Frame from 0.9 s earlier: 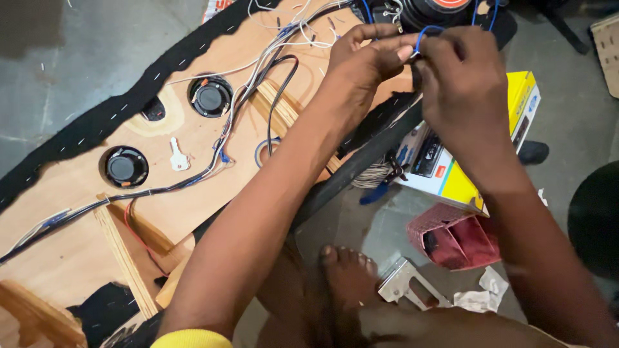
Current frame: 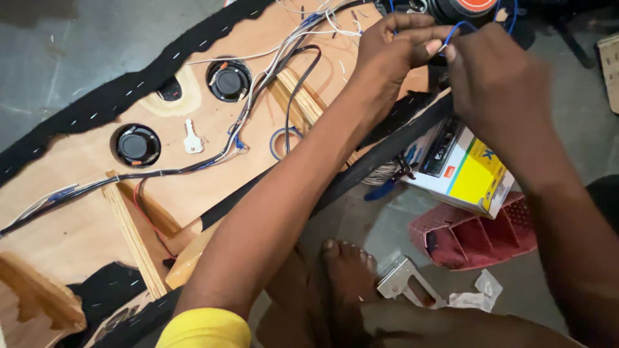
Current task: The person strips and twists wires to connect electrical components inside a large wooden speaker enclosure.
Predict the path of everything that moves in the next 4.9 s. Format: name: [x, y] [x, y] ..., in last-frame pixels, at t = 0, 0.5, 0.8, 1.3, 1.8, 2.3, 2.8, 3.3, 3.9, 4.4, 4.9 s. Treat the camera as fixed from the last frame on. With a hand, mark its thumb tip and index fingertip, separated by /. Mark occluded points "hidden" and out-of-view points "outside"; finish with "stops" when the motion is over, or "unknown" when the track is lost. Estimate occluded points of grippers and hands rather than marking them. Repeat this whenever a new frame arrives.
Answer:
right hand: [449, 50]/[455, 52] [451, 60]/[462, 47] [446, 53]/[451, 50] [461, 37]/[449, 56] [454, 53]/[466, 44] [464, 52]/[467, 52] [455, 60]/[469, 50] [453, 67]/[474, 45] [457, 67]/[477, 54] [469, 48]/[462, 60] [458, 61]/[469, 54]

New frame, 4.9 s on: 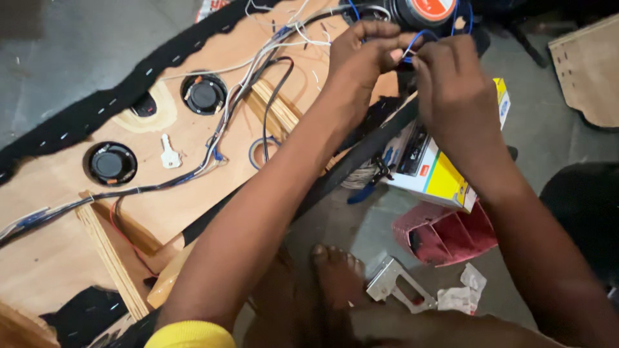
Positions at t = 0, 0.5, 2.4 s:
left hand: [394, 50]/[392, 32] [394, 54]/[395, 29] [390, 70]/[380, 74]
right hand: [420, 66]/[428, 59] [421, 54]/[429, 48] [434, 151]/[432, 161]

